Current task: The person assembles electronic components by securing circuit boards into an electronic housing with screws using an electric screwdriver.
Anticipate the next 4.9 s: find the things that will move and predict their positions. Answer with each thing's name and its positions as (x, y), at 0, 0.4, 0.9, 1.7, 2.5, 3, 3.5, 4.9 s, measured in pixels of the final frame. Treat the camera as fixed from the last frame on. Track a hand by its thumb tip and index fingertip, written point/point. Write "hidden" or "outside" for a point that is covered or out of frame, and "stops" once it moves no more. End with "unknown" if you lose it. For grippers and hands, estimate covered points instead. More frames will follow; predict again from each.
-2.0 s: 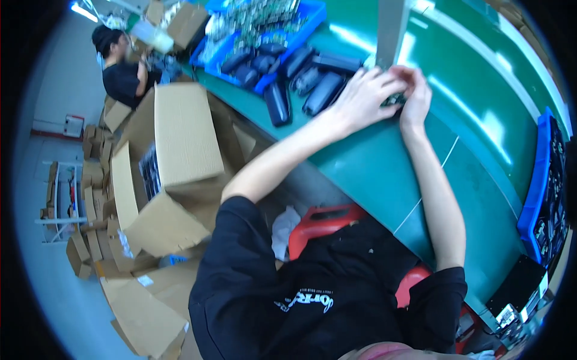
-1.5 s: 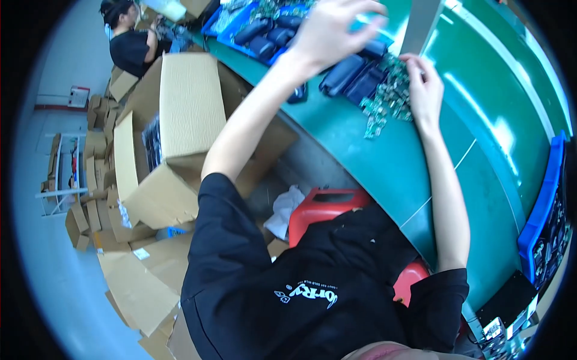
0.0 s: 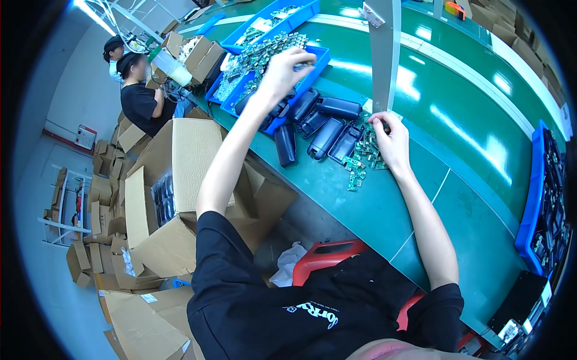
dark blue plastic housing: (282, 93) (282, 93) (282, 93) (282, 93) (283, 92) (297, 106) stops
handful of green circuit boards: (299, 67) (395, 147) (387, 153) hidden hidden hidden hidden hidden
left hand: (313, 71)/(316, 61) (395, 159)/(403, 149) (324, 78)/(321, 72) (306, 78)/(303, 63) (296, 88)/(301, 71) (291, 80)/(298, 65) (280, 65)/(285, 46) (281, 84)/(292, 76)
right hand: (376, 119)/(372, 120) (421, 110)/(402, 110) (414, 106)/(396, 113) (405, 106)/(389, 114) (397, 107)/(382, 116) (395, 106)/(380, 118) (394, 107)/(379, 118) (391, 109)/(379, 120)

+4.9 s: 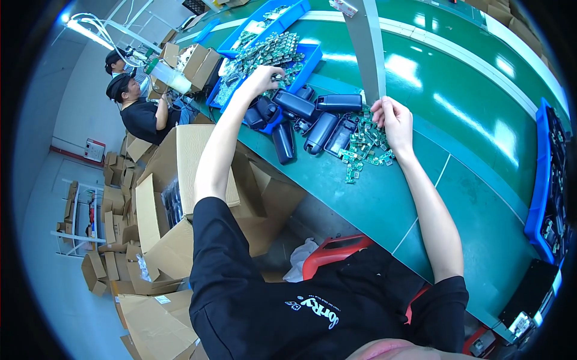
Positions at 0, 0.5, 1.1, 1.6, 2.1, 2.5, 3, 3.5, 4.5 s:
dark blue plastic housing: (339, 103) (339, 103) (341, 101) (339, 84) (400, 147) (451, 159) (442, 169) (440, 163) (445, 164)
small green circuit board: hidden hidden hidden (392, 142) (443, 146) (483, 146) (462, 155) (462, 155) (454, 157)
handful of green circuit boards: (279, 79) (312, 98) hidden hidden hidden hidden hidden hidden hidden
left hand: (276, 84)/(286, 75) (310, 101)/(319, 87) (341, 108)/(341, 86) (339, 99)/(332, 80) (388, 131)/(391, 124) (463, 151)/(459, 135) (459, 165)/(455, 153) (455, 142)/(459, 148) (458, 170)/(461, 154)
right hand: (384, 98)/(373, 110) (385, 98)/(374, 111) (382, 96)/(377, 98) (385, 147)/(387, 135) (450, 137)/(444, 134) (480, 149)/(476, 142) (462, 164)/(465, 150) (464, 161)/(466, 150) (461, 163)/(465, 157)

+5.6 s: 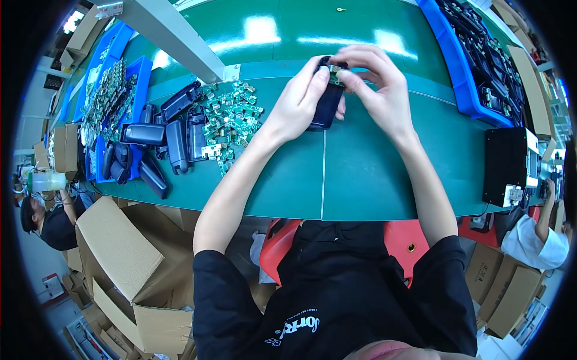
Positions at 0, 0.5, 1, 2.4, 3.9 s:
dark blue plastic housing: (153, 176) (153, 176) (153, 176) (153, 176) (171, 160)
small green circuit board: (336, 75) (331, 73) (329, 72) (334, 75) (313, 87)
left hand: (331, 70)/(343, 68) (323, 66)/(339, 65) (320, 62)/(339, 66) (320, 62)/(339, 64) (147, 174)/(149, 165)
right hand: (342, 77)/(340, 56) (341, 77)/(331, 54) (339, 77)/(331, 55) (333, 88)/(331, 56) (259, 149)/(252, 130)

